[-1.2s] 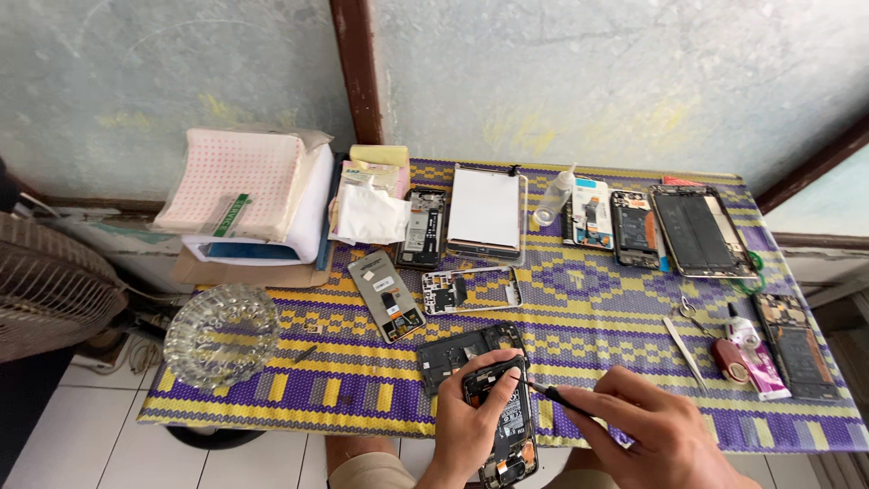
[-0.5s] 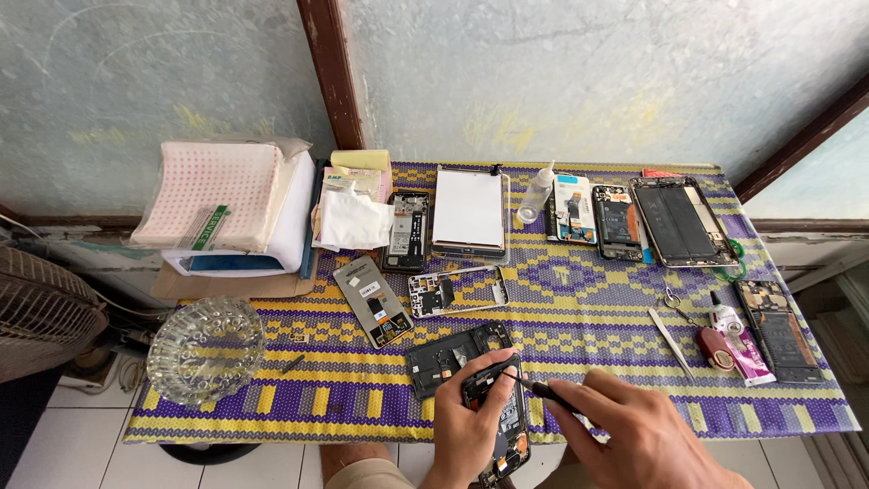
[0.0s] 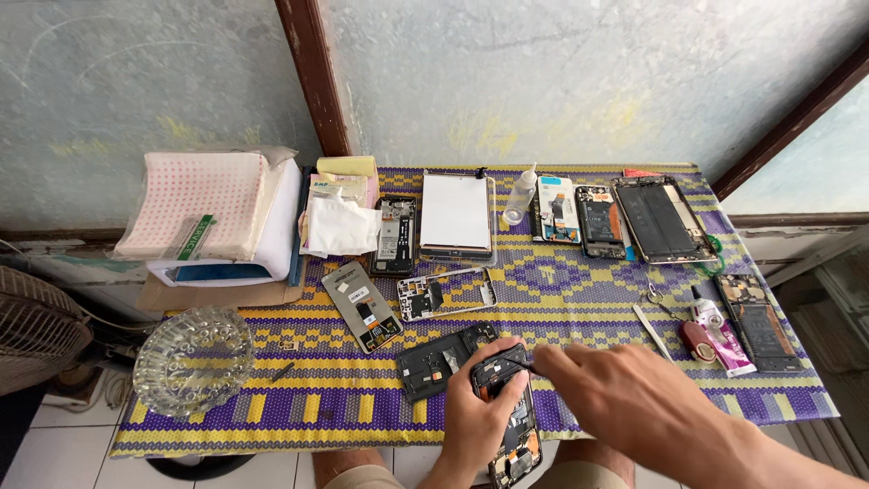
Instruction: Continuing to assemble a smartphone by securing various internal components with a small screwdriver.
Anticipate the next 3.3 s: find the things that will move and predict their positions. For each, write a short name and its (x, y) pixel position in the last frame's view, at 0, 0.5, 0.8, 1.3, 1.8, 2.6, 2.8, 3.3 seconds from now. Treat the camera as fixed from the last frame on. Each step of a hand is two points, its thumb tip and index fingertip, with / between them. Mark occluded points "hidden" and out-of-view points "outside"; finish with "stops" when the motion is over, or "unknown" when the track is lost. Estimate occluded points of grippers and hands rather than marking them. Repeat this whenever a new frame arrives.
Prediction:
opened black smartphone: (511, 414) (515, 399) (515, 397) (512, 396) (514, 394) (511, 387) (511, 388) (502, 379)
small black screwdriver: (535, 368) (537, 344) (534, 346) (532, 342) (527, 336) (513, 326) (513, 329) (577, 275)
left hand: (525, 374)/(522, 342) (526, 358)/(519, 322) (526, 358)/(518, 321) (524, 355)/(516, 320) (519, 347)/(511, 315) (509, 338)/(497, 308) (510, 341)/(496, 310) (500, 336)/(482, 305)
right hand: (564, 383)/(546, 373) (535, 361)/(565, 361) (541, 382)/(536, 337) (550, 362)/(538, 333) (552, 341)/(550, 344) (550, 333)/(526, 323) (543, 327)/(530, 335) (565, 284)/(552, 275)

